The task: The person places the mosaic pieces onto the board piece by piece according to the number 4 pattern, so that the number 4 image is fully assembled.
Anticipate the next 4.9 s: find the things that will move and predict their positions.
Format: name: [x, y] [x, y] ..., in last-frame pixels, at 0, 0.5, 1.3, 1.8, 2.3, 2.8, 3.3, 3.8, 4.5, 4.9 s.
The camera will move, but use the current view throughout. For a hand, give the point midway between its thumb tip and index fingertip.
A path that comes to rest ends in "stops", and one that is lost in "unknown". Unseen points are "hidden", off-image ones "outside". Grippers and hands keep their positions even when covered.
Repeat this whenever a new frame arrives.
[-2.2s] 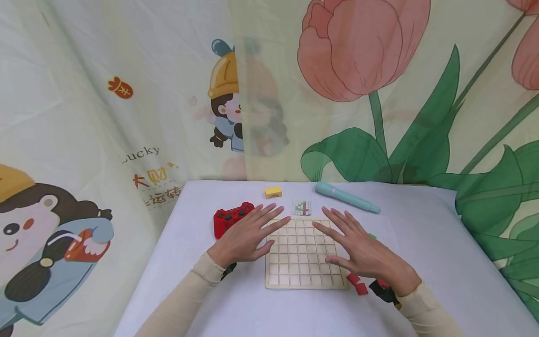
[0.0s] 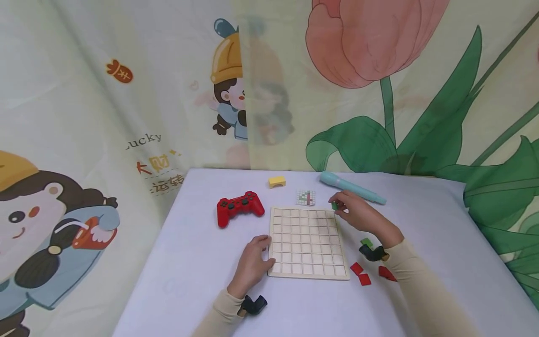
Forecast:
green square tile: [335, 206] [313, 208] [308, 211] [312, 212] stops
green square tile: hidden hidden [375, 230] [375, 230] [375, 230] [375, 227] [374, 229] [354, 212] [309, 214] [302, 218]
right hand: [333, 211] [309, 213] [304, 216] [308, 217] [341, 201] [368, 232] [369, 234] [351, 216] [305, 218] [298, 223]

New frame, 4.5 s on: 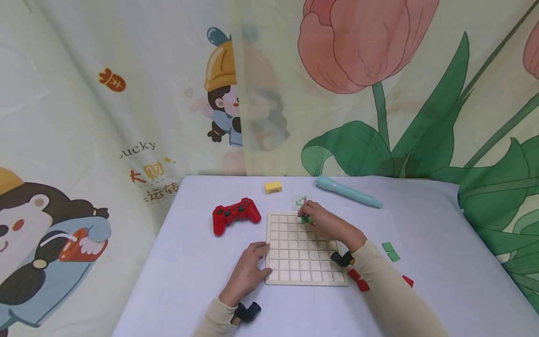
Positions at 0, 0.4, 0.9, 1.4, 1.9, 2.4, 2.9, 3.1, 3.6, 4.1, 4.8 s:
light green square tile: [364, 246] [364, 246] hidden hidden hidden hidden hidden [345, 226] [306, 230] [290, 231] [292, 236]
right hand: [302, 222] [294, 228] [297, 230] [298, 231] [312, 227] [356, 236] [348, 238] [340, 234] [302, 235] [285, 238] [288, 242]

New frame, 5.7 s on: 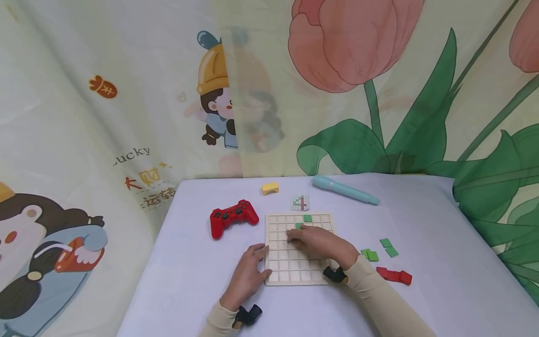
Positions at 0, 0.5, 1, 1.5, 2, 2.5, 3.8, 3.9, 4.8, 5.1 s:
light green square tile: [373, 256] [373, 256] [372, 256] [372, 256] [352, 242] [305, 237] [282, 244] stops
right hand: [289, 245] [324, 238] [367, 262] [366, 263] [348, 250] [302, 244] [280, 250] [280, 249] [380, 230] [379, 238]

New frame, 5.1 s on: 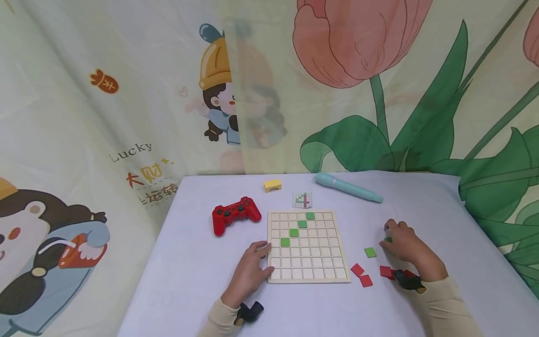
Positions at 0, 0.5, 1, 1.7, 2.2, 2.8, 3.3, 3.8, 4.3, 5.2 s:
green square tile: [388, 240] [385, 237] [365, 231] [291, 245] [279, 252] [281, 250] stops
light green square tile: [370, 252] [370, 252] [370, 252] [370, 252] [370, 252] [370, 252] [370, 252] [370, 251] [370, 251] [343, 239]
right hand: [384, 238] [381, 238] [356, 237] [286, 251] [275, 256] [278, 257] [280, 258] [336, 237] [366, 256] [339, 244]

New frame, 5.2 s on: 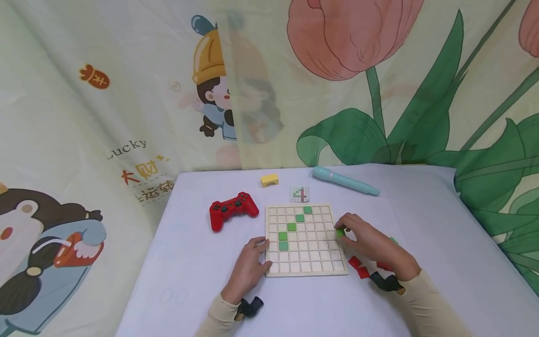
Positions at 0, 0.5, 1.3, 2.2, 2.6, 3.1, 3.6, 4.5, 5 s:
light green square tile: [340, 233] [296, 238] [293, 243] stops
green square tile: [393, 241] [393, 241] [393, 241] [393, 241] [393, 241] [393, 241] [392, 241] [386, 237] [341, 229]
right hand: [336, 237] [293, 244] [287, 249] [290, 250] [311, 230] [375, 235] [392, 245] [381, 242] [337, 234]

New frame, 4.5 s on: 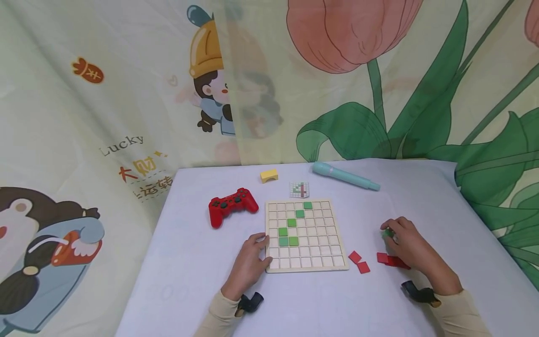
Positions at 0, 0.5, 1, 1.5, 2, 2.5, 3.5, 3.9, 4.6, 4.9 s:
green square tile: [387, 233] [341, 225] [304, 229] [300, 238] [301, 240] stops
red square tile: [406, 262] [406, 262] [406, 262] [406, 262] [406, 262] [406, 262] [406, 262] [406, 262] [406, 258] [389, 239]
right hand: [381, 238] [337, 230] [300, 233] [296, 242] [298, 246] [300, 244] [378, 240] [399, 263] [399, 260] [381, 243]

